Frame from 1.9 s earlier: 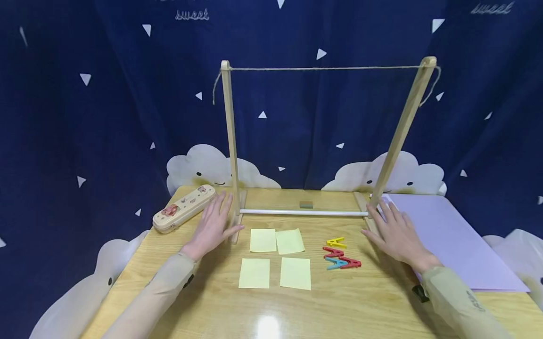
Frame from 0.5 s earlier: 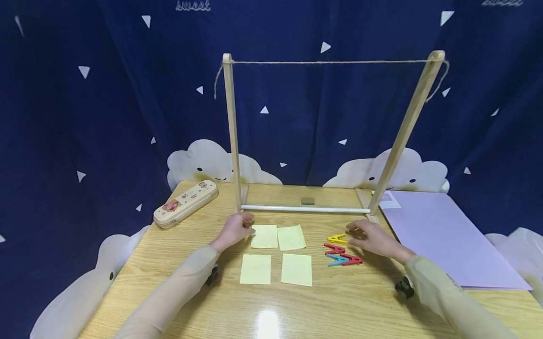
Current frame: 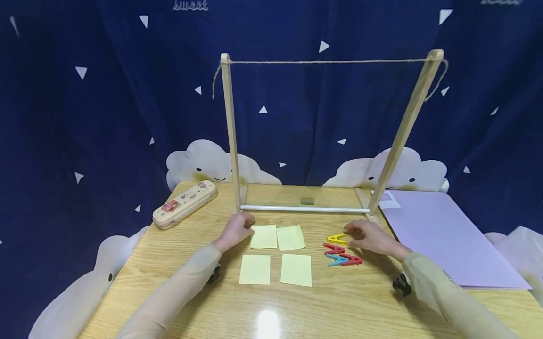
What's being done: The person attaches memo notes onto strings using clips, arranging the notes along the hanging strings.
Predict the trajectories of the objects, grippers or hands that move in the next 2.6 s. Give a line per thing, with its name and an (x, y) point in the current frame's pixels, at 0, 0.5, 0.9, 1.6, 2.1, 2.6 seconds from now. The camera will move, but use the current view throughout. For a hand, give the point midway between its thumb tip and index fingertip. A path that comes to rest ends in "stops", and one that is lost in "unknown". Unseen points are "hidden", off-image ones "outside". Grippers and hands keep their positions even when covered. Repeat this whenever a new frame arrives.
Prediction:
yellow memo note: (263, 236) (264, 236) (265, 235) (260, 230) (260, 223) (263, 207)
yellow clothespin: (337, 239) (337, 239) (337, 239) (339, 236) (339, 234) (335, 220)
left hand: (256, 226) (256, 227) (255, 229) (254, 220) (255, 211) (255, 194)
right hand: (348, 236) (346, 237) (346, 239) (347, 237) (344, 230) (341, 217)

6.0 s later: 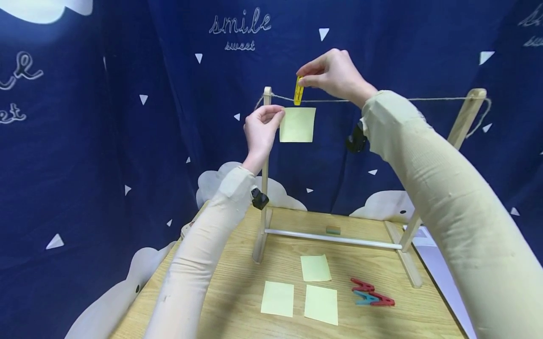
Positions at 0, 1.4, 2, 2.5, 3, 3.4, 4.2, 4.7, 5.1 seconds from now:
left hand: (286, 110) (284, 107) (284, 107) (283, 106) (281, 108) (279, 116) (275, 134) (278, 168) (293, 203)
right hand: (301, 79) (301, 82) (299, 85) (297, 85) (298, 85) (298, 85) (316, 90) (343, 141) (358, 204)

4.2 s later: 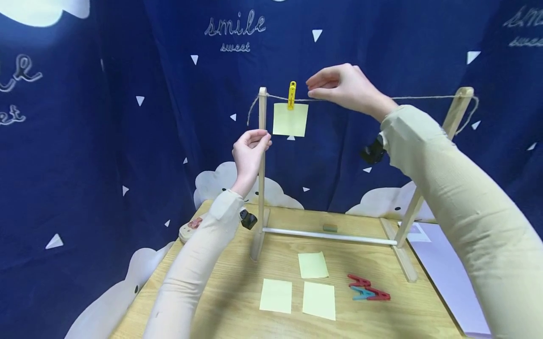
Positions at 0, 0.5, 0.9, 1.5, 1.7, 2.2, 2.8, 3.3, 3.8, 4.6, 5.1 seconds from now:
yellow memo note: (313, 266) (313, 266) (313, 266) (313, 266) (313, 266) (314, 265) (316, 262) (310, 256) (312, 243) (325, 193) (337, 149)
red clothespin: (361, 282) (361, 282) (361, 282) (361, 282) (361, 282) (361, 282) (359, 278) (357, 276) (354, 265) (367, 220) (374, 152)
left hand: (270, 134) (274, 167) (289, 201) (311, 233) (316, 241) (325, 253) (315, 247) (307, 242) (307, 229) (318, 177) (325, 133)
right hand: (310, 90) (337, 139) (352, 201) (360, 256) (361, 265) (361, 271) (357, 274) (353, 279) (352, 271) (366, 218) (375, 148)

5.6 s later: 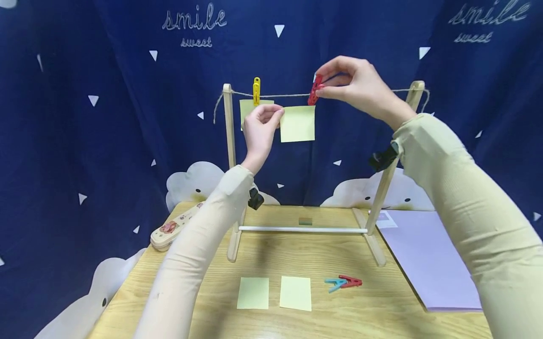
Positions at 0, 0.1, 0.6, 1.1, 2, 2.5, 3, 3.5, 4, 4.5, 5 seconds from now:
red clothespin: (315, 90) (310, 85) (298, 82) (298, 85) (297, 89) stops
left hand: (285, 110) (284, 107) (283, 106) (283, 109) (282, 105) (282, 104) (281, 104) (281, 104) (279, 113) (278, 130) (276, 159)
right hand: (320, 85) (315, 80) (301, 76) (300, 77) (300, 81) (299, 83) (297, 87) (298, 86) (300, 84) (317, 104) (332, 176)

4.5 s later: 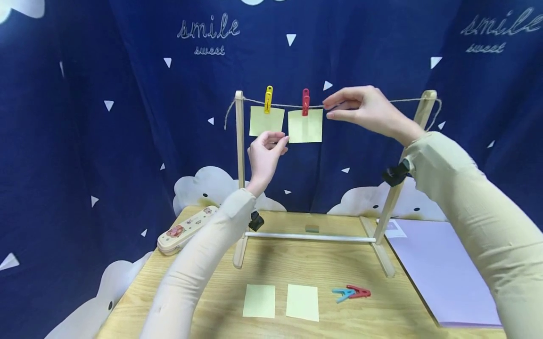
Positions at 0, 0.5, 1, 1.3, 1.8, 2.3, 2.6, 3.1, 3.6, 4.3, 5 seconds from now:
yellow memo note: (260, 300) (260, 300) (260, 300) (260, 300) (260, 300) (260, 300) (258, 295) (259, 294) (258, 292) (257, 282) (285, 241)
red clothespin: (360, 292) (360, 292) (360, 292) (360, 292) (360, 292) (353, 286) (352, 286) (355, 287) (360, 285) (366, 274) (374, 249)
left hand: (289, 136) (286, 165) (278, 217) (274, 245) (262, 274) (250, 284) (250, 284) (250, 285) (250, 281) (250, 268) (276, 224)
right hand: (328, 111) (342, 183) (347, 246) (352, 267) (357, 281) (356, 284) (356, 286) (354, 290) (356, 289) (360, 282) (367, 244)

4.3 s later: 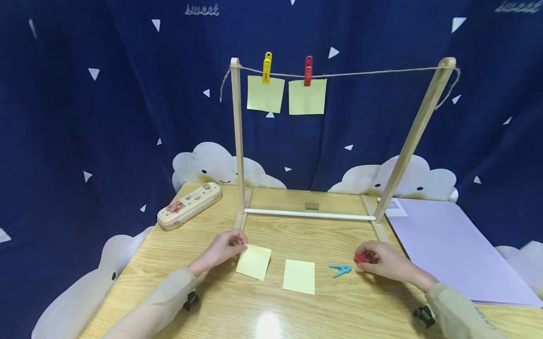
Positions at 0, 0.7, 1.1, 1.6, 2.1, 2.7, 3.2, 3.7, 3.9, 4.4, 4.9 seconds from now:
yellow memo note: (254, 262) (281, 221) (303, 187) (337, 146) (353, 112) (353, 106) (352, 106) (351, 106) (349, 105) (351, 100) (352, 101)
red clothespin: (365, 257) (373, 232) (380, 189) (385, 130) (383, 74) (367, 59) (358, 63) (358, 66) (358, 66) stops
left hand: (249, 246) (275, 204) (297, 170) (324, 130) (338, 102) (339, 93) (339, 93) (338, 92) (336, 91) (337, 86) (337, 87)
right hand: (359, 262) (368, 226) (375, 182) (388, 123) (390, 68) (374, 49) (365, 54) (363, 56) (364, 56) (362, 59) (361, 61)

